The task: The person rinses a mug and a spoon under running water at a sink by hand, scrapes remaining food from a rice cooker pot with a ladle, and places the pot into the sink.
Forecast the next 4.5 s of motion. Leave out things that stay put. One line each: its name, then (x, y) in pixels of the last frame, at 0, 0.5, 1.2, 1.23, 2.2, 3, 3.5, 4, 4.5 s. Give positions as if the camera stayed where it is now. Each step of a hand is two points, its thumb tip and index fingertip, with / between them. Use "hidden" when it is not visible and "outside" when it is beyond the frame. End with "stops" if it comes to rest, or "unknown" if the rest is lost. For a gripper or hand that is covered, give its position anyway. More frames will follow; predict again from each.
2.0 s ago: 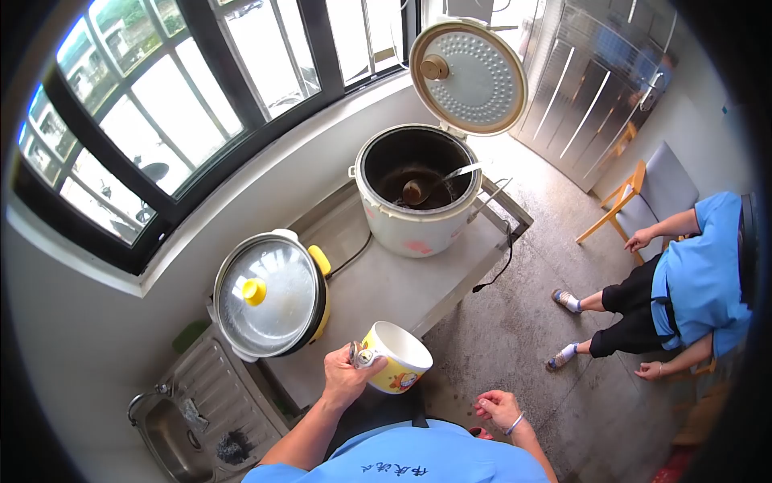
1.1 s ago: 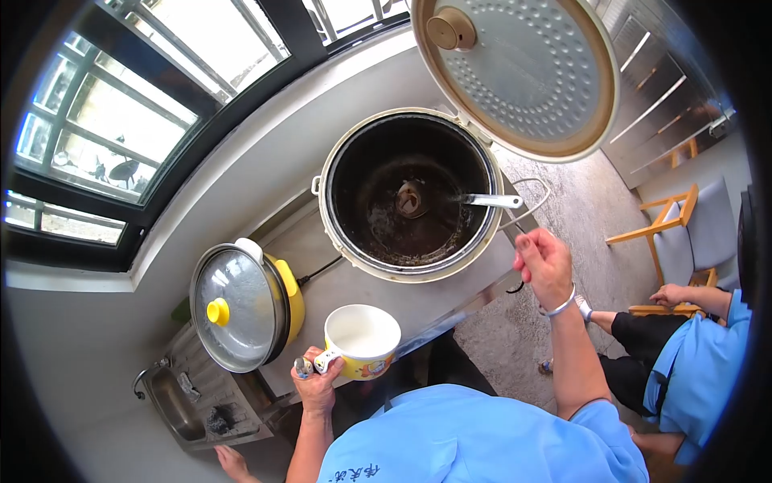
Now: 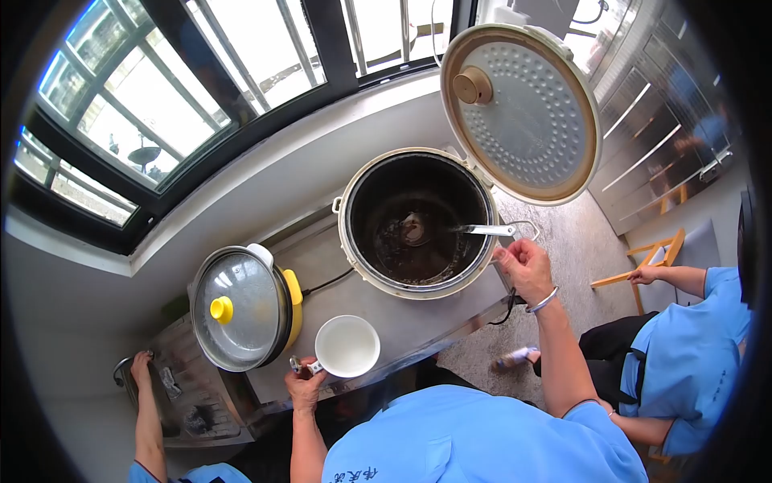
small metal spoon: (296, 365) (299, 366) (304, 362) (304, 362) (309, 358) (357, 352) stops
black rice cooker inner pot: (417, 221) (417, 221) (417, 221) (417, 221) (417, 221) (417, 221) (419, 217) (419, 216) (428, 208)
left hand: (327, 370)/(316, 363) (325, 372)/(317, 362) (325, 370)/(319, 361) (326, 371)/(319, 361) (310, 370)/(308, 356) (345, 216)/(333, 202) (348, 190)/(340, 179) (344, 192)/(342, 189) (352, 191)/(329, 180)
right hand: (494, 251)/(506, 261) (479, 247)/(495, 256) (483, 282)/(487, 286) (480, 297)/(483, 299) (477, 340)/(484, 334) (480, 255)/(485, 264) (478, 246)/(480, 256) (476, 250)/(482, 256) (507, 246)/(512, 251)

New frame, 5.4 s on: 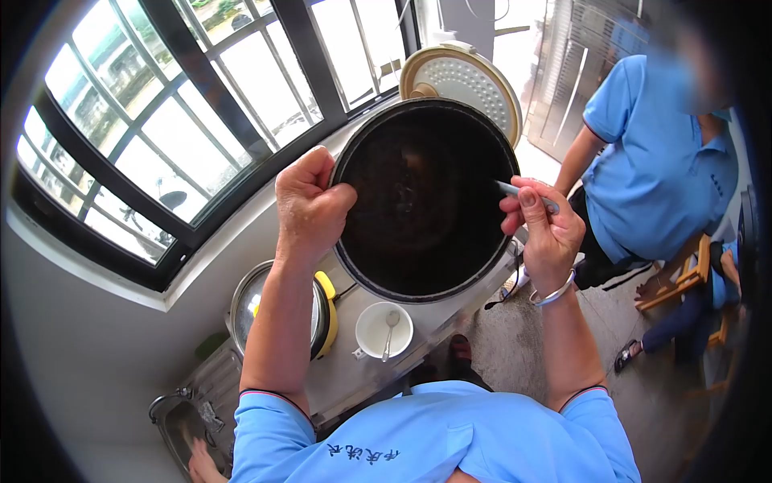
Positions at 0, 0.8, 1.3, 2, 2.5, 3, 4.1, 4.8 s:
black rice cooker inner pot: (425, 199) (484, 235) (542, 266) (561, 290) (572, 292) (573, 290) (589, 282) (599, 279)
metal ladle: (485, 182) (469, 256) (516, 278) (566, 283) (565, 265) (555, 259) (560, 296) (606, 296)
left hand: (342, 192)/(323, 194) (401, 210)/(380, 209) (482, 237)/(464, 235) (521, 263)/(509, 260) (538, 263)/(527, 259) (546, 255)/(537, 248) (558, 243)/(548, 235) (570, 239)/(562, 232)
right hand: (523, 192)/(514, 181) (510, 304)/(512, 289) (581, 328)/(583, 320) (615, 331)/(619, 322) (611, 328)/(617, 317) (615, 318)/(621, 309) (610, 335)/(613, 328) (648, 330)/(648, 322)

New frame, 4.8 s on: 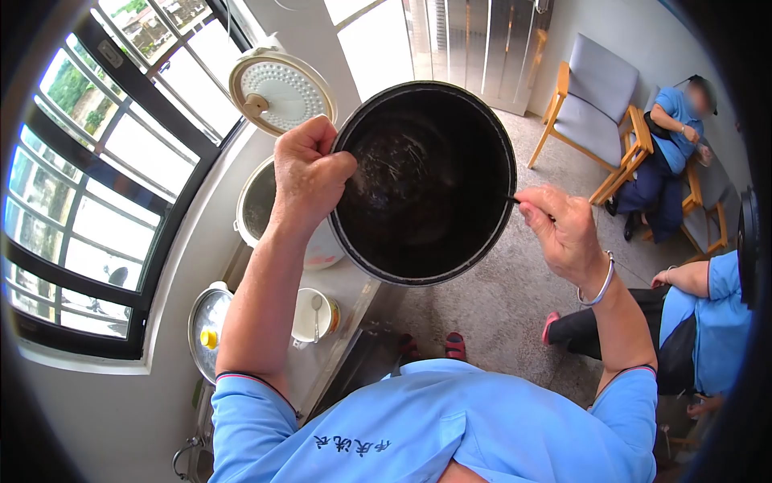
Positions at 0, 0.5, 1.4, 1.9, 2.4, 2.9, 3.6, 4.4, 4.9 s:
black rice cooker inner pot: (422, 182) (440, 191) (510, 184) (517, 173) (527, 168) (527, 189) (527, 192) (509, 195) (498, 260)
metal ladle: (489, 198) (495, 225) (624, 338) (620, 322) (617, 308) (615, 345) (633, 384) (619, 403) (580, 255)
left hand: (340, 161)/(318, 160) (353, 177)/(334, 172) (393, 191)/(368, 159) (385, 210)/(410, 122) (412, 204)/(455, 126) (410, 177)/(379, 147) (386, 202)/(407, 150) (379, 202)/(406, 122) (398, 242)/(376, 215)
right hand: (525, 210)/(522, 201) (558, 203)/(546, 208) (734, 160)/(718, 163) unknown

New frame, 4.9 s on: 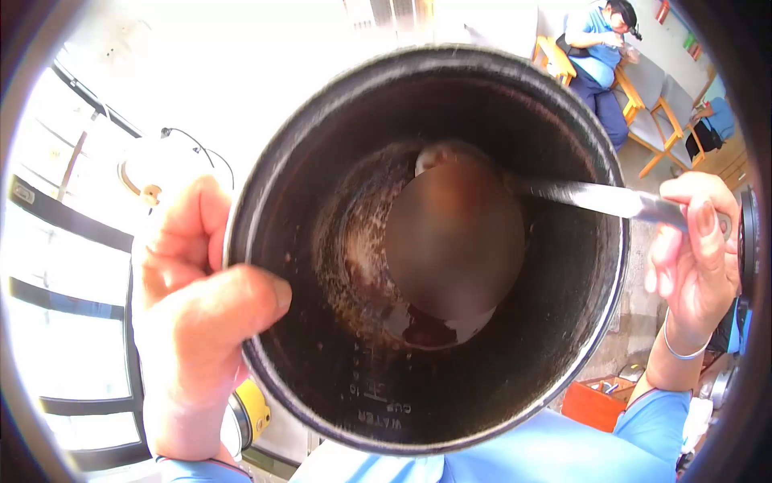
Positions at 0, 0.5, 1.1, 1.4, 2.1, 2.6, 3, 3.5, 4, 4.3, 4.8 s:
black rice cooker inner pot: (428, 248) (442, 148) (480, 144) (519, 155) (460, 137) (448, 118) (447, 145) (523, 197) (509, 145) (489, 140) (518, 153)
metal ladle: (549, 191) (561, 168) (535, 242) (573, 245) (700, 355) (656, 290) (616, 249) (633, 198) hidden (694, 244) (595, 128)
left hand: (269, 279)/(222, 255) (259, 163)/(249, 116) (314, 145)/(273, 122) (341, 169)/(303, 122) (244, 206)/(249, 141) (275, 223)/(310, 93) (275, 215)/(278, 119) (336, 230)/(288, 181) (324, 209)/(257, 175) (294, 224)/(209, 209) (359, 204)/(347, 152)
right hand: (710, 176)/(676, 161) (688, 213)/(667, 197) (649, 181)/(627, 198) (699, 146)/(686, 164) unknown

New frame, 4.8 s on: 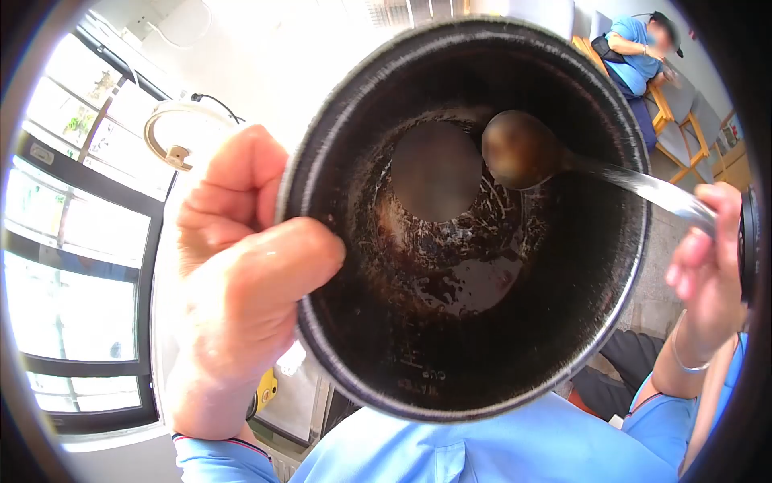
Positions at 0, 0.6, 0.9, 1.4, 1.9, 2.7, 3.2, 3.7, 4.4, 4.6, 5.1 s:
black rice cooker inner pot: (463, 219) (488, 207) (475, 204) (469, 210) (457, 210) (465, 196) (470, 191) (468, 181) (474, 188) (459, 180) (454, 201)
metal ladle: (594, 169) (565, 205) (533, 266) (571, 218) (501, 253) (649, 410) (647, 360) (638, 311) (642, 450) (640, 391) (604, 268)
left hand: (304, 260)/(293, 219) (348, 215)/(309, 210) (332, 204)/(291, 196) (331, 202)/(289, 198) (337, 195)/(301, 195) (285, 234)/(227, 214) (273, 262)/(273, 204) (298, 210)/(247, 182) (264, 210)/(220, 183) (263, 219)/(221, 200) (269, 235)/(286, 158)
right hand: (725, 223)/(705, 192) (648, 190)/(615, 196) (595, 273)/(584, 259) (639, 255)/(637, 238) (588, 224)/(568, 236) unknown

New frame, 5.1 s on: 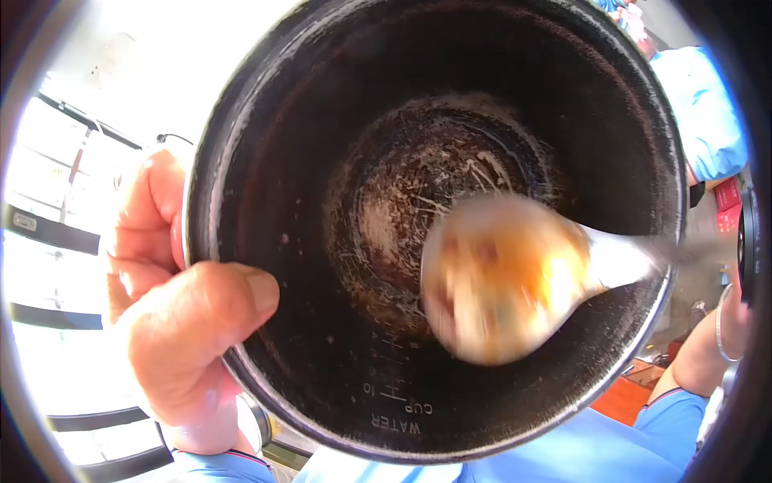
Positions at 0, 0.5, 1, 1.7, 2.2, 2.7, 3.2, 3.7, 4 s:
black rice cooker inner pot: (435, 221) (474, 185) (460, 186) (456, 178) (442, 184) (450, 183) (427, 143) (403, 111) (381, 124)
metal ladle: (618, 258) (528, 185) (502, 237) (524, 264) (532, 224) (490, 237) (653, 297) (663, 386) (657, 443)
left hand: (222, 303)/(223, 208) (312, 216)/(265, 200) (303, 203)/(258, 192) (301, 187)/(258, 182) (315, 190)/(265, 196) (325, 197)/(289, 195) (216, 222)/(157, 215) (160, 244)/(181, 153) (165, 258)/(164, 170)

